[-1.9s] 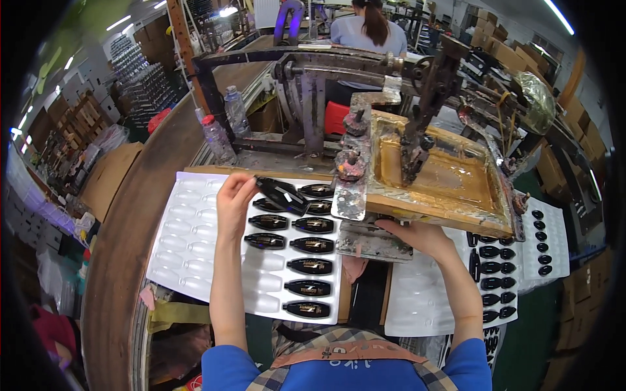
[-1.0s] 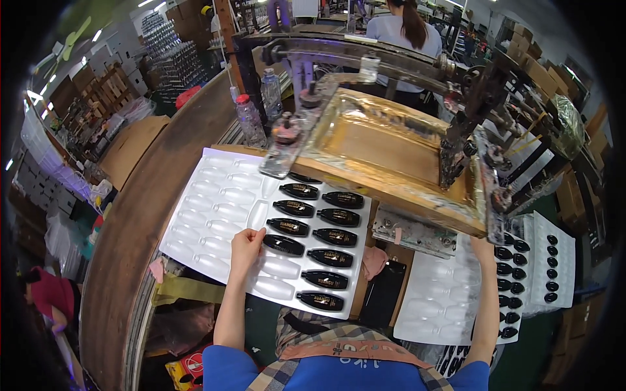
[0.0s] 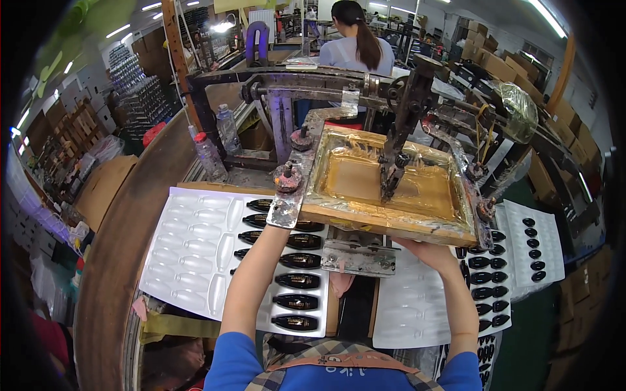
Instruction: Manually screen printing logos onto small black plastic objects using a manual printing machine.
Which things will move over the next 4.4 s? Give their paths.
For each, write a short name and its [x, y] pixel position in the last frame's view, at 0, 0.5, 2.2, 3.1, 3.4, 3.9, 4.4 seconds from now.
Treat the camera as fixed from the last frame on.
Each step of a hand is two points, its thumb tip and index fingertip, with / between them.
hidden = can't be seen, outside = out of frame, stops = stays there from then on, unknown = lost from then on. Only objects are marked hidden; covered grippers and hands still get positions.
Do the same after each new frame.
black plastic bottle: hidden hidden [263, 251] [250, 310] stops
left hand: [310, 184]/[311, 177] [221, 275]/[225, 282] [237, 240]/[233, 229] [205, 319]/[204, 300] [207, 315]/[206, 303] [215, 293]/[219, 276] [327, 189]/[333, 181]
right hand: [394, 245]/[399, 222] [402, 252]/[412, 228] [365, 246]/[376, 224] [347, 321]/[344, 315] [335, 318]/[331, 313] [457, 288]/[467, 277] [465, 273]/[473, 259]

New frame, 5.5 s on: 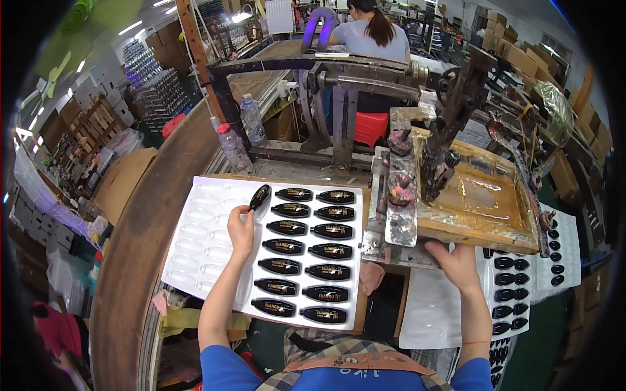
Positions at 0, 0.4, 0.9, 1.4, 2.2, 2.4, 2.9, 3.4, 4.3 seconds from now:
left hand: [251, 213]/[247, 209] [261, 213]/[256, 205] [420, 63]/[416, 87] [412, 39]/[407, 55] [412, 64]/[408, 75] [413, 68]/[410, 78] [308, 306]/[321, 303] [339, 333]/[346, 326] [317, 245]/[327, 236]
right hand: [428, 249]/[435, 225] [423, 238]/[431, 218] [474, 252]/[481, 232] [502, 246]/[493, 229] [385, 232]/[373, 217] [401, 197]/[373, 188] [441, 222]/[438, 209] [410, 229]/[411, 205] [488, 247]/[499, 232]

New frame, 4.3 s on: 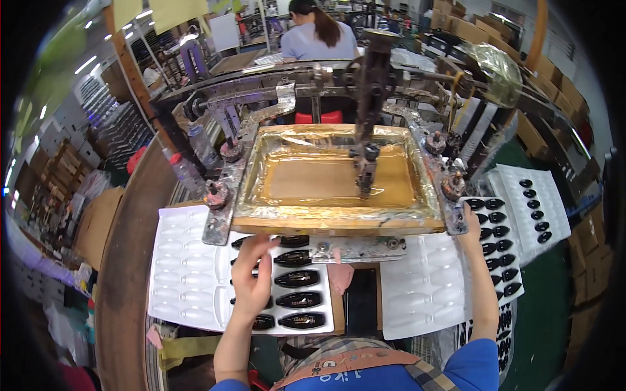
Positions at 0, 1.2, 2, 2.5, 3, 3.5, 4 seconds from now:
black plastic bottle: hidden hidden hidden hidden [258, 207] [215, 301] [220, 305]
black plastic bottle: [491, 299] [491, 299] [493, 295] [455, 245] hidden hidden hidden
left hand: [269, 256]/[276, 245] [190, 256]/[193, 260] [211, 275]/[205, 273] [305, 210]/[305, 195] [245, 203]/[243, 191] [207, 321]/[204, 321] [217, 326]/[208, 324]
right hand: [459, 220]/[468, 203] [428, 237]/[434, 213] [485, 297]/[498, 286] [456, 259]/[461, 237] [360, 238]/[368, 213] [435, 239]/[442, 215] [484, 284]/[499, 271]

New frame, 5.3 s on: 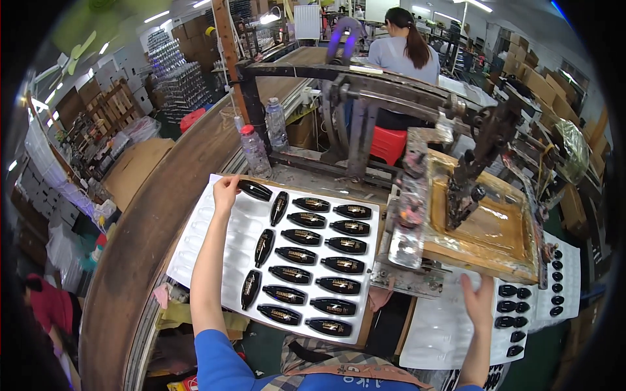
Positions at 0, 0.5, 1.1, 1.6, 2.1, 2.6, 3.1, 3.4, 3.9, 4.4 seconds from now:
black plastic bottle: hidden hidden hidden [265, 196] [251, 208] stops
black plastic bottle: [504, 322] [505, 324] hidden hidden hidden hidden [249, 214] [242, 221] [244, 227] [244, 227]
black plastic bottle: [506, 306] [506, 306] [506, 306] [506, 306] [505, 306] hidden hidden hidden hidden [321, 209]
black plastic bottle: [507, 290] [507, 290] [507, 290] [507, 290] [507, 290] [507, 290] [505, 290] [505, 290] [499, 276] hidden
left hand: [239, 175]/[242, 179] [243, 184]/[235, 189] [380, 188]/[378, 178] [245, 181]/[247, 181] [237, 196]/[233, 193] [382, 191]/[381, 181] [231, 196]/[233, 199] [227, 210]/[226, 217] [344, 220]/[347, 203] [302, 186]/[306, 179]
right hand: [464, 280]/[474, 266] [501, 323]/[513, 318] [461, 277]/[473, 253] [474, 276]/[481, 261] [504, 304]/[513, 300] [454, 273]/[464, 253] [487, 273]/[491, 262] [501, 287]/[513, 283] [499, 283]/[503, 272] [418, 268]/[429, 246]

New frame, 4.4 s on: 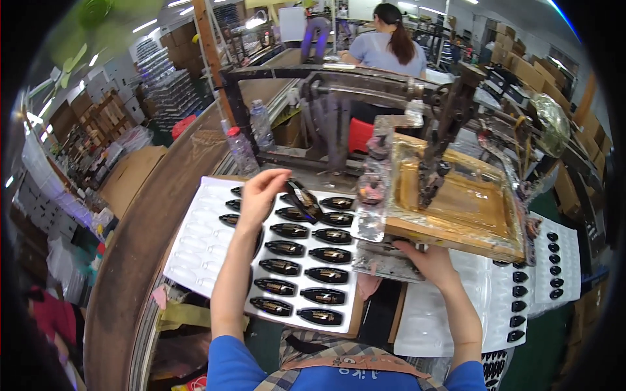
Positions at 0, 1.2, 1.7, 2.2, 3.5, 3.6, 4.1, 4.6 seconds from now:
black plastic bottle: [302, 198] [230, 236] stops
black plastic bottle: hidden hidden [246, 227] [230, 249] [224, 253] stops
black plastic bottle: [515, 335] [515, 335] [515, 335] [515, 335] [515, 335] [516, 334] [517, 332] [512, 297]
left hand: [284, 178]/[288, 172] [351, 199]/[352, 190] [226, 212]/[228, 210] [205, 244]/[204, 242] [194, 260]/[193, 258] [198, 262]/[198, 261] [201, 244]/[197, 241] [361, 205]/[364, 194]
right hand: [400, 251]/[410, 229] [454, 256]/[461, 234] [436, 250]/[439, 240] [496, 247]/[502, 239] [482, 261]/[486, 250] [498, 273]/[508, 260] [513, 326]/[521, 325] [514, 302]/[517, 291]

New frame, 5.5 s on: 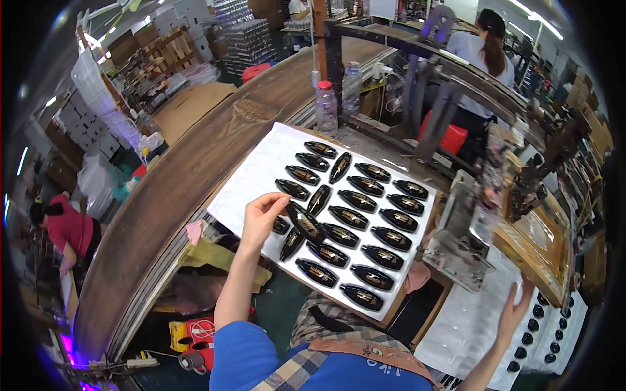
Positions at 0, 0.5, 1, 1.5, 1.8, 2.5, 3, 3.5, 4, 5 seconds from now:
black plastic bottle: [305, 222] [258, 237] [270, 237] stops
black plastic bottle: hidden hidden hidden hidden [359, 149] [282, 135] [291, 136] stops
black plastic bottle: [514, 367] [515, 364] [526, 324] hidden hidden hidden hidden hidden [375, 155] [277, 148]
black plastic bottle: [520, 353] [520, 353] [520, 353] [520, 353] [520, 353] [520, 353] [520, 353] [528, 308] hidden hidden
black plastic bottle: [527, 338] [527, 338] [527, 338] [527, 338] [527, 338] [527, 338] [527, 338] [527, 338] [527, 338] [533, 325]
left hand: [284, 200]/[287, 198] [240, 224]/[239, 223] [392, 197]/[396, 189] [443, 168]/[450, 160] [338, 127]/[339, 122] [266, 127]/[264, 126] [276, 125]/[277, 118] [418, 158]/[431, 158] [365, 127]/[367, 127] [317, 130]/[317, 127]
right hand: [515, 288]/[527, 276] [515, 358]/[523, 360] [519, 331]/[530, 321] [485, 270]/[494, 256] [464, 254]/[473, 242] [520, 308]/[529, 305] [518, 351]/[526, 353] [520, 320]/[533, 307] [463, 258]/[474, 241] [529, 335]/[534, 331]

